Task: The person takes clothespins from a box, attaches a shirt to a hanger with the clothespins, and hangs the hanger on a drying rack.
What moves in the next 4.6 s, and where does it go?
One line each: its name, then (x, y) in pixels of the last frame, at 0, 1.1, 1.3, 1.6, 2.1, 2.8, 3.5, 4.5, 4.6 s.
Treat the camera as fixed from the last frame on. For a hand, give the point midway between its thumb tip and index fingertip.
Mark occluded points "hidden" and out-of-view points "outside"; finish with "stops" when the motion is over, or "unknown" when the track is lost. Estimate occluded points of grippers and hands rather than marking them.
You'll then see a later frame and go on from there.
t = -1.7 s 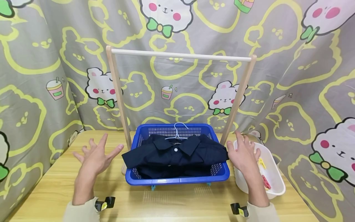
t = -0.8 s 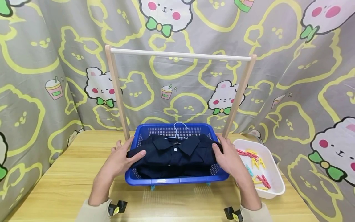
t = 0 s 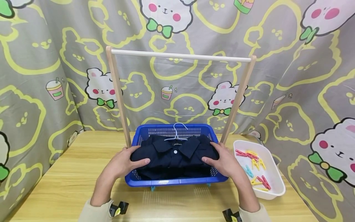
left hand: (144, 154) (144, 157) (145, 157) (144, 156) (144, 153) (144, 146) (137, 142) (140, 139) (140, 139)
right hand: (208, 151) (208, 156) (208, 156) (208, 155) (210, 151) (214, 143) (217, 141) stops

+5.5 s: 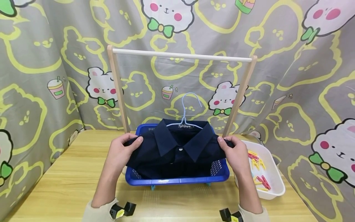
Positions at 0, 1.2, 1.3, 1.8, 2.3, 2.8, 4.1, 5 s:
left hand: (141, 139) (141, 146) (140, 146) (139, 146) (138, 146) stops
right hand: (221, 140) (221, 139) (221, 139) (220, 140) (219, 140) (218, 140) (231, 128) (243, 140)

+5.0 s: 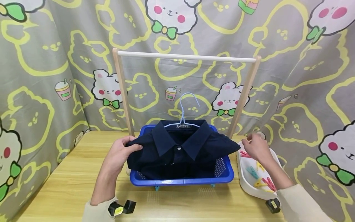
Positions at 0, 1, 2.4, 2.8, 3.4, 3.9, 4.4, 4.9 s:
right hand: (247, 141) (250, 166) (249, 170) (249, 170) (248, 166) (247, 159) (245, 149) (239, 135)

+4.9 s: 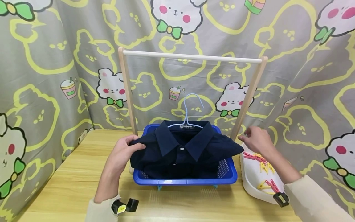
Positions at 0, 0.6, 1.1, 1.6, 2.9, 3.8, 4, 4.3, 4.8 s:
light blue clothespin: hidden (238, 125) (232, 123) (223, 119) (194, 117) (174, 119) (169, 122) (163, 125) (159, 127)
right hand: (243, 137) (237, 126) (232, 116) (222, 112) (193, 114) (174, 118) (169, 121) (164, 124) (160, 125)

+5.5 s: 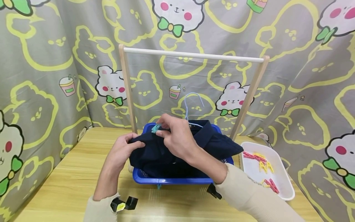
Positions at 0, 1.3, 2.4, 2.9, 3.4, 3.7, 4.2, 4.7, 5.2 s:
right hand: (156, 130) (156, 130) (155, 130) (154, 129) (150, 127) (149, 126) (149, 125) (149, 124) (152, 123)

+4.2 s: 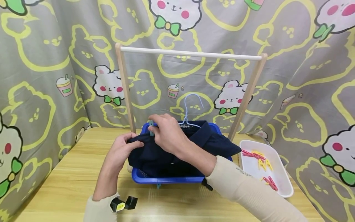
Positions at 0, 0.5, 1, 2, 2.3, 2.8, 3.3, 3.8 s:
right hand: (147, 124) (147, 124) (150, 123) (173, 116) (180, 116) (191, 116) (203, 117) (216, 119)

